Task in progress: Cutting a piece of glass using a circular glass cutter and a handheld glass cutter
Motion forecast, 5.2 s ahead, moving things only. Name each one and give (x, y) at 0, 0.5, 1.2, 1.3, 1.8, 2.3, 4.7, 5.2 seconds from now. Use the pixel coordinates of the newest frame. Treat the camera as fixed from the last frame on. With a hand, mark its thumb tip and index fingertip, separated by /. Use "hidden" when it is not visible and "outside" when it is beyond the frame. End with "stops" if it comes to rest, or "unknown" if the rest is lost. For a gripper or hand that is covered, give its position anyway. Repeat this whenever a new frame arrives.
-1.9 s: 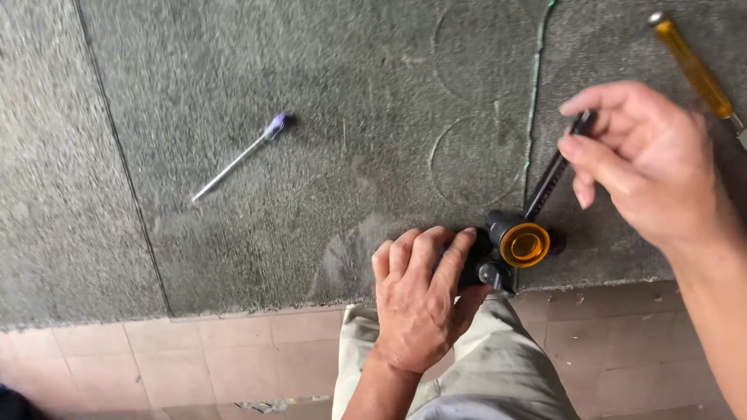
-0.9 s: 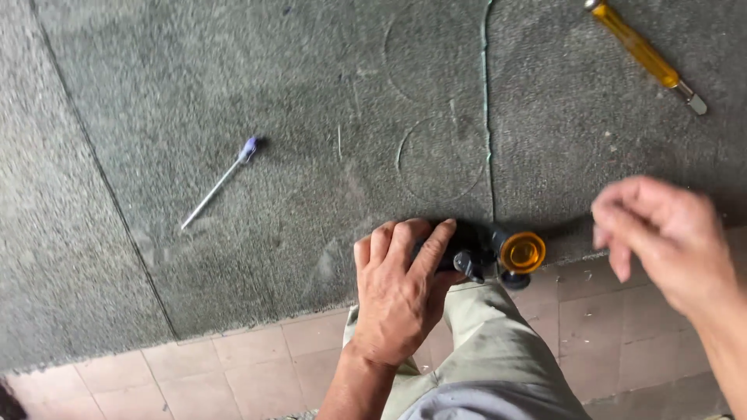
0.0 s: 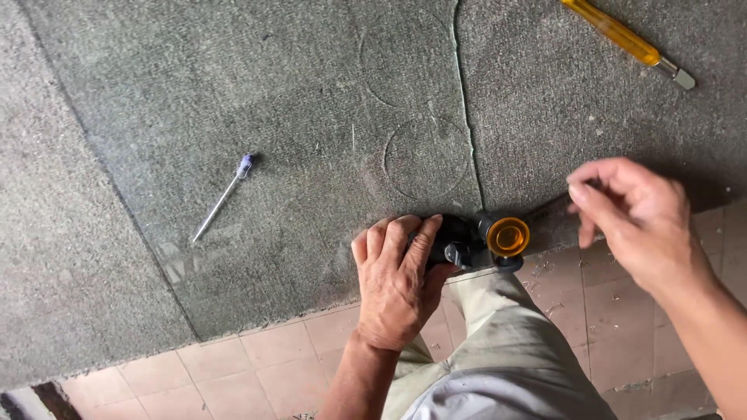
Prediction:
black circular glass cutter with orange knob: (491, 237) (495, 232) (454, 238) (452, 239) (460, 226) (470, 238) hidden hidden
right hand: (571, 196)/(567, 190) (553, 216)/(567, 190) (440, 257)/(464, 245) (443, 245)/(467, 239) (449, 219)/(463, 229) (463, 214)/(473, 202) outside outside

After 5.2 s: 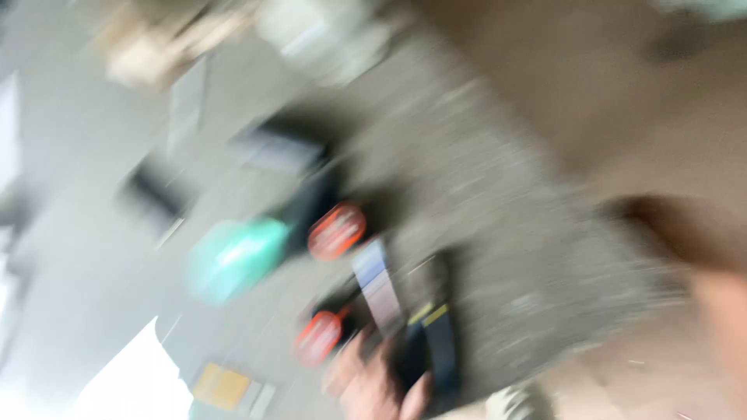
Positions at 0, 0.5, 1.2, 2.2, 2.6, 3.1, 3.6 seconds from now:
left hand: (429, 379)/(408, 328) outside outside outside outside outside outside
right hand: (586, 228)/(577, 226) (541, 370)/(538, 338) outside outside outside outside outside

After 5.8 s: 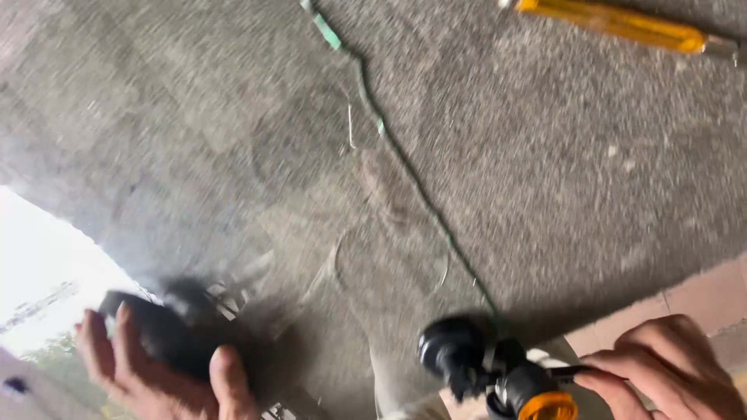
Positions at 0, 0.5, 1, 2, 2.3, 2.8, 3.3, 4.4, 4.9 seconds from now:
black circular glass cutter with orange knob: (508, 376) (443, 359) outside (489, 288) (519, 285) (524, 287) (480, 377) outside outside
yellow handheld glass cutter: (624, 26) (624, 26) (624, 26) (624, 26) (624, 26) (624, 26) (624, 26) (631, 73) (565, 346)
right hand: (570, 361)/(584, 358) outside outside (468, 269)/(541, 197) (525, 281)/(614, 228) (557, 308)/(626, 278) (483, 395)/(484, 356) (654, 121)/(684, 116) (573, 369)/(582, 352)

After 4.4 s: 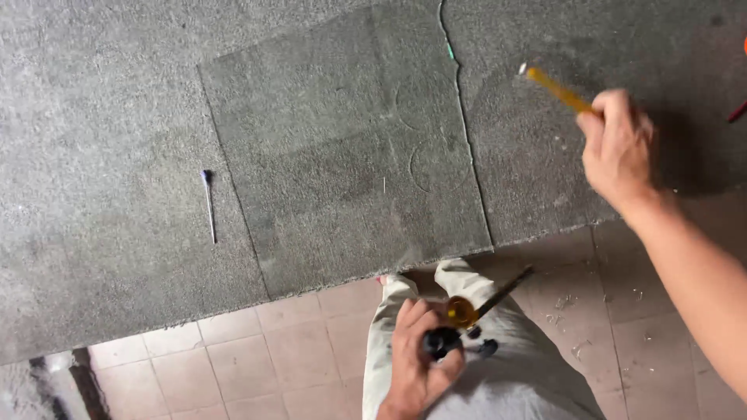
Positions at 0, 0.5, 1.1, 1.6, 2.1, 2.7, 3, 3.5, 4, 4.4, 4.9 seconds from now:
black circular glass cutter with orange knob: (463, 325) (339, 299) (332, 279) (359, 187) (341, 131) (167, 55) (122, 71) (114, 63) stops
yellow handheld glass cutter: (572, 99) (520, 235) (590, 144) (560, 67) (544, 38) outside outside outside outside outside outside
left hand: (456, 350)/(451, 336) (350, 318)/(339, 307) (340, 297)/(330, 296) (369, 206)/(357, 208) (352, 143)/(343, 150) (188, 77)/(166, 76) (125, 81)/(108, 81) (114, 78)/(66, 91) (309, 105)/(272, 65) (309, 108)/(272, 69) (312, 108)/(276, 69)
right hand: (581, 127)/(593, 125) (522, 253)/(529, 245) (592, 168)/(598, 160) (567, 89)/(573, 77) (552, 59)/(561, 51) (534, 6)/(531, 15) outside outside outside outside outside

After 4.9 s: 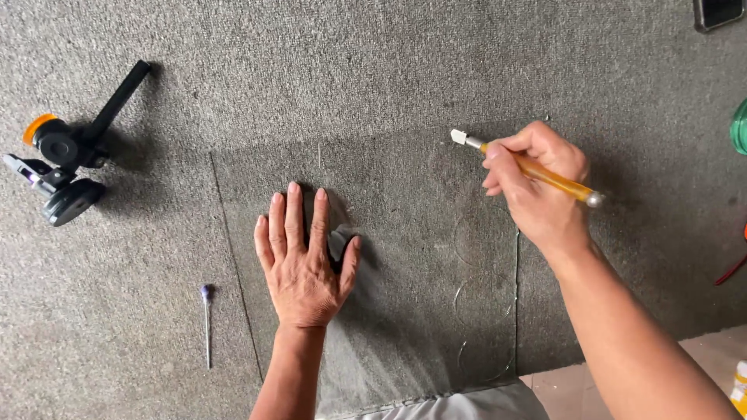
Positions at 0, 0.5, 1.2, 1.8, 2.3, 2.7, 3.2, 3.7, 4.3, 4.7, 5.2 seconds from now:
yellow handheld glass cutter: (529, 167) (595, 187) (500, 191) (580, 155) (540, 153) (525, 161) (546, 150) (505, 169) (500, 169) (504, 185) (506, 209)
right hand: (494, 150)/(498, 154) (547, 199)/(539, 197) (504, 206)/(515, 211) (551, 154)/(528, 168) (506, 141)/(499, 139) (491, 144)/(489, 140) (506, 135)/(502, 141) (471, 144)/(481, 155) (470, 143)/(482, 162) (471, 158)/(483, 179) (474, 181)/(484, 201)

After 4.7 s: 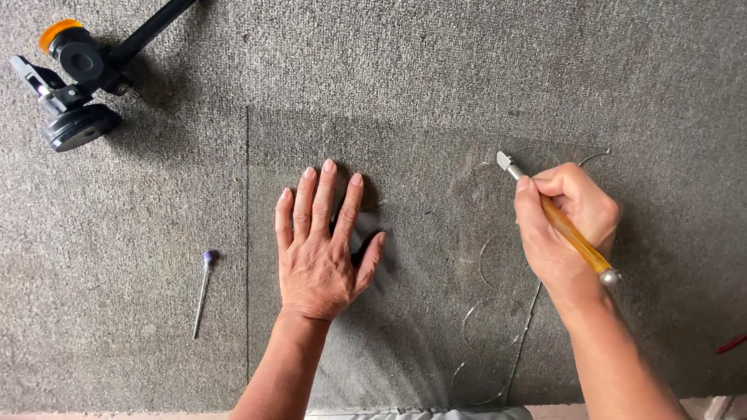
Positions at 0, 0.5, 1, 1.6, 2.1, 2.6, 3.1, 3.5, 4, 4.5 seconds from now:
yellow handheld glass cutter: (556, 215) (550, 240) (545, 255) (542, 272) (532, 304) (526, 327) (519, 351) (510, 371) (501, 395) (499, 403)
left hand: (385, 234)/(359, 177) (386, 234)/(360, 178) (386, 233)/(361, 178) (386, 233)/(359, 178) (386, 233)/(360, 177) (385, 234)/(359, 179) (385, 236)/(357, 180) (385, 236)/(356, 181) (382, 254)/(355, 204) (366, 333)/(335, 293)
right hand: (525, 177)/(533, 203) (521, 202)/(527, 226) (519, 216)/(526, 240) (517, 235)/(523, 260) (508, 265)/(516, 290) (503, 286)/(512, 312) (495, 310)/(506, 338) (490, 332)/(501, 361) (483, 355)/(496, 385) (478, 366)/(484, 388)

